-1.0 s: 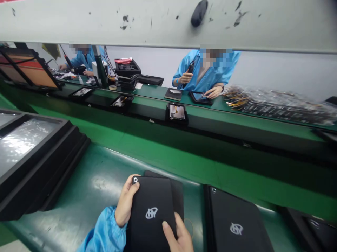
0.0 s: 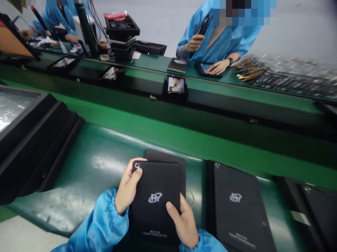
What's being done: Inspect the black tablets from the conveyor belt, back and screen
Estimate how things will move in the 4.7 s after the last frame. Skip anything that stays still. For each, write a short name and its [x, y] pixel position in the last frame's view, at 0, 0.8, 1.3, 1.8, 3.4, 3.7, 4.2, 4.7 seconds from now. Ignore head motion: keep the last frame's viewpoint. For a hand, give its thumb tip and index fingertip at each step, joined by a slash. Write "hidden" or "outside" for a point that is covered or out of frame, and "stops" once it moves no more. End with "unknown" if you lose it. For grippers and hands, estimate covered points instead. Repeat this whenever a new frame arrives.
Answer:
black tablet with white logo: [155, 202] [157, 204] [162, 199] [160, 194] [169, 196] [188, 227] [181, 233] [174, 232]
left hand: [142, 167]/[144, 162] [141, 169]/[144, 163] [146, 172]/[139, 151] [146, 173]/[149, 159] [155, 163]/[142, 147] [170, 180]/[167, 160] [162, 186]/[165, 168] [154, 177]/[160, 166]
right hand: [166, 200]/[164, 184] [170, 199]/[165, 187] [176, 198]/[167, 185] [172, 197]/[168, 183] [196, 212]/[178, 180] [203, 218]/[187, 189] [191, 220]/[180, 196] [189, 226]/[180, 203]

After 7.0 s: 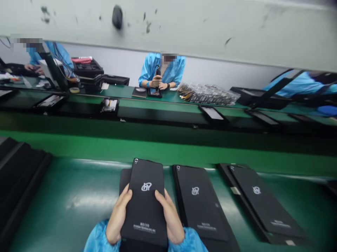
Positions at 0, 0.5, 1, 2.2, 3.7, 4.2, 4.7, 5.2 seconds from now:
black tablet with white logo: [146, 195] [145, 191] [146, 192] [142, 192] [146, 199] [144, 199] [144, 204] [155, 230]
left hand: [131, 188]/[132, 183] [132, 193]/[133, 182] [132, 193]/[132, 183] [131, 177]/[129, 163] [128, 186]/[134, 174] [126, 183]/[115, 167] [125, 186]/[120, 170] [127, 198]/[124, 178]
right hand: [154, 189]/[152, 181] [156, 190]/[149, 187] [156, 190]/[149, 189] [153, 195]/[146, 187] [156, 198]/[151, 195] [155, 196]/[148, 192] [154, 196]/[145, 187] [168, 220]/[157, 204]

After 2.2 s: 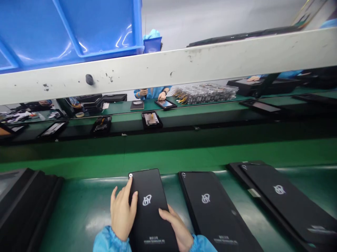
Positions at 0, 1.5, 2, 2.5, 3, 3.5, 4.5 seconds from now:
black tablet with white logo: [148, 207] [152, 215] [151, 215] [150, 220] [159, 247] [158, 249] [141, 203]
left hand: [135, 193]/[133, 178] [133, 202]/[136, 189] [130, 200]/[119, 184] [129, 202]/[124, 187] [128, 214]/[126, 194] [128, 215]/[128, 196] [126, 192]/[127, 181]
right hand: [159, 210]/[153, 201] [162, 213]/[158, 210] [161, 210]/[155, 207] [159, 210]/[151, 202] [172, 235]/[162, 219] [178, 239]/[168, 223] [155, 201]/[153, 190]

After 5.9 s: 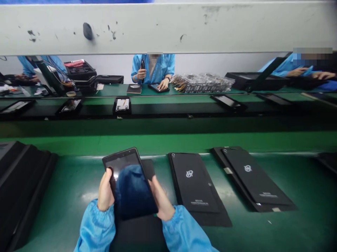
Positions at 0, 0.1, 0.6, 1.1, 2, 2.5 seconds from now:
black tablet with white logo: [130, 184] [126, 182] [131, 186] [134, 197] [140, 203] [139, 217]
left hand: [111, 166]/[117, 164] [107, 165]/[112, 162] [112, 171]/[130, 172] [110, 172]/[129, 168] [127, 177]/[126, 165] [128, 193]/[130, 185]

